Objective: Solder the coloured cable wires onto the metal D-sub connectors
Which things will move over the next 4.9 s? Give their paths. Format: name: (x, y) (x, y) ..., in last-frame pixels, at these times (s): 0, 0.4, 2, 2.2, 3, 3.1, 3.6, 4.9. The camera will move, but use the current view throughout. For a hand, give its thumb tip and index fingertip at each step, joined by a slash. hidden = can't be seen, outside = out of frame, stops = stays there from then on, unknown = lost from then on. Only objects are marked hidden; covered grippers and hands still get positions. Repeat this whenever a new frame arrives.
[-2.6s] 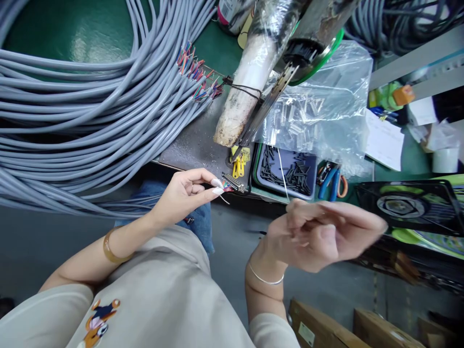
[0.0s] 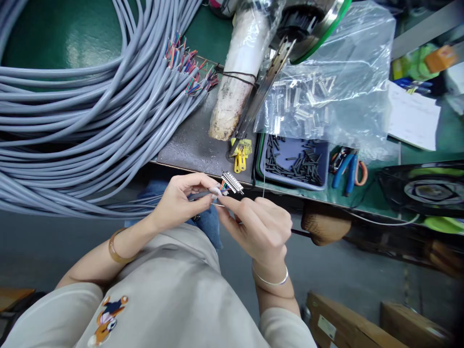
grey cable with metal D-sub connector: (226, 186) (222, 177) (224, 160) (225, 165) (226, 155) (225, 153) (224, 161) (215, 193)
thin silver solder wire: (265, 176) (270, 167) (259, 155) (259, 154) (262, 148) (261, 147) (259, 148) (269, 163)
left hand: (223, 200)/(220, 197) (226, 189)/(216, 184) (222, 168)/(215, 170) (221, 172)/(213, 174) (222, 164)/(218, 167) (222, 164)/(218, 166) (221, 169)/(215, 171) (209, 205)/(215, 199)
right hand: (220, 203)/(220, 198) (278, 193)/(291, 183) (237, 176)/(237, 181) unknown

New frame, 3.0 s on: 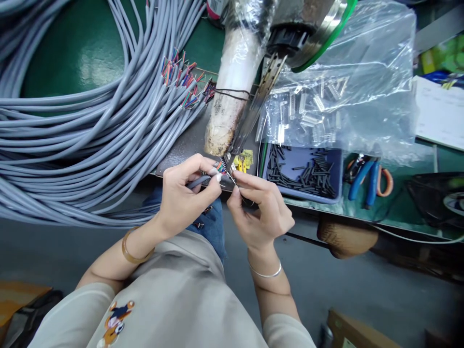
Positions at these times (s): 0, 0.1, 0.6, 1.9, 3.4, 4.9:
grey cable with metal D-sub connector: (222, 169) (221, 167) (221, 175) (213, 207) (221, 201) (219, 172)
thin silver solder wire: (260, 162) (259, 161) (257, 163) (269, 177) (256, 177) (253, 163)
left hand: (218, 179)/(214, 182) (218, 179)/(214, 182) (218, 183)/(212, 185) (206, 219)/(213, 213) (216, 215)/(226, 207) (220, 181)/(208, 180)
right hand: (233, 186)/(233, 197) (232, 185)/(232, 195) (234, 191)/(235, 198) (289, 188)/(285, 189) (227, 205)/(232, 208) (234, 188)/(236, 193)

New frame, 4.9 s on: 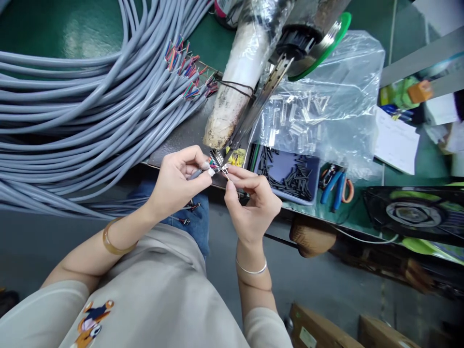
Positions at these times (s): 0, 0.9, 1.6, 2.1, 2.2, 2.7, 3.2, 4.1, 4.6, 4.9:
grey cable with metal D-sub connector: (215, 165) (218, 160) (217, 163) (218, 160) (216, 164) (213, 177) hidden hidden hidden hidden
grey cable with coloured wire ends: hidden hidden hidden hidden hidden hidden hidden (177, 187) (208, 190) (203, 189)
thin silver solder wire: (248, 159) (252, 154) (250, 155) (251, 153) (250, 155) (251, 164) (274, 197) (265, 188) (249, 165) (241, 176)
left hand: (216, 174)/(204, 172) (217, 173)/(206, 170) (217, 174)/(205, 170) (217, 172)/(205, 168) (216, 176)/(204, 171) (213, 188)/(209, 192) (185, 182)/(189, 180) (176, 216)/(175, 188) (213, 204)/(209, 195) (210, 197)/(205, 188)
right hand: (228, 183)/(229, 188) (226, 177)/(222, 178) (226, 179)/(229, 181) (225, 175)/(225, 180) (224, 177)/(225, 186) (231, 187)/(232, 186) (256, 245)/(248, 229) (288, 230)/(278, 210) (223, 189)/(220, 190) (214, 206)/(210, 211)

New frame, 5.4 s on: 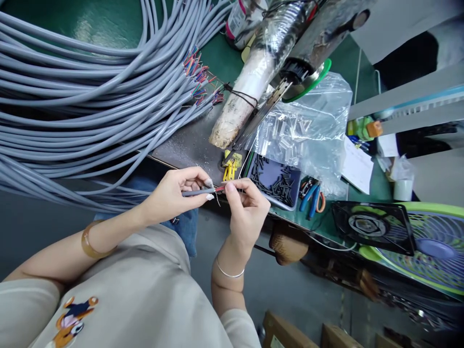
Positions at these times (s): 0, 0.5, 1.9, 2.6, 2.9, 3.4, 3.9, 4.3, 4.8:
thin silver solder wire: (246, 162) (244, 164) (242, 164) (240, 167) (245, 172) (243, 167) stops
left hand: (214, 198)/(211, 191) (214, 185)/(210, 192) (220, 197)/(205, 200) (218, 202)/(214, 200) (212, 194)/(212, 191) (209, 195)/(207, 192) (206, 189)/(203, 191) (206, 189)/(203, 193) (208, 195)/(206, 193)
right hand: (226, 183)/(222, 189) (222, 186)/(220, 183) (217, 185)/(214, 188) (243, 182)/(235, 184) (234, 190)/(228, 192) (219, 189)/(217, 192) (222, 189)/(220, 183) (216, 191)/(214, 187) (216, 188)/(218, 190)

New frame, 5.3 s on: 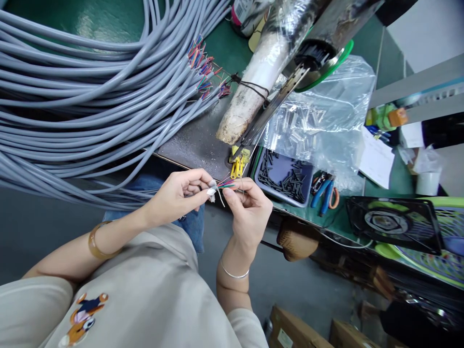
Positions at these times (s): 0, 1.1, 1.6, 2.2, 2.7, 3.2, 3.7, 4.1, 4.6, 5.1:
grey cable with coloured wire ends: (215, 186) (216, 189) (214, 191) (216, 195) (218, 189) (217, 190) (213, 184) (211, 182) (212, 183) (213, 186)
thin silver solder wire: (252, 162) (251, 163) (251, 166) (251, 161) (249, 164) (253, 164) (253, 166) (249, 166) (252, 167) (262, 177)
left hand: (217, 196)/(215, 192) (218, 197)/(216, 194) (214, 195)/(217, 197) (222, 203)/(219, 198) (223, 192)/(224, 196) (221, 193)/(214, 196) (223, 187)/(210, 193) (228, 186)/(207, 190) (220, 188)/(205, 192) (220, 190)/(208, 194)
right hand: (222, 187)/(225, 189) (224, 189)/(222, 190) (224, 190)/(221, 189) (222, 192)/(222, 193) (226, 190)/(221, 189) (249, 183)/(239, 193) (228, 184)/(222, 196) (215, 187)/(214, 192) (227, 194)/(225, 190) (276, 198)/(268, 198)

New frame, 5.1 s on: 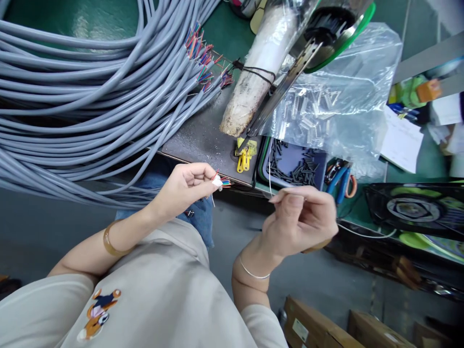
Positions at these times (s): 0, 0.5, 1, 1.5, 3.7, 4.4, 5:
grey cable with coloured wire ends: (219, 182) (219, 179) (217, 179) (218, 180) (163, 201) (208, 182) (212, 180)
thin silver solder wire: (270, 169) (256, 160) (256, 158) (255, 158) hidden (259, 164) (256, 161)
left hand: (227, 185)/(214, 190) (231, 184)/(217, 188) (229, 183)/(216, 188) (235, 187)/(216, 190) (166, 203)/(161, 198) (218, 186)/(200, 188) (216, 184)/(211, 184)
right hand: (287, 190)/(278, 191) (223, 189)/(222, 198) (224, 188)/(223, 181) (228, 182)/(225, 187) unknown

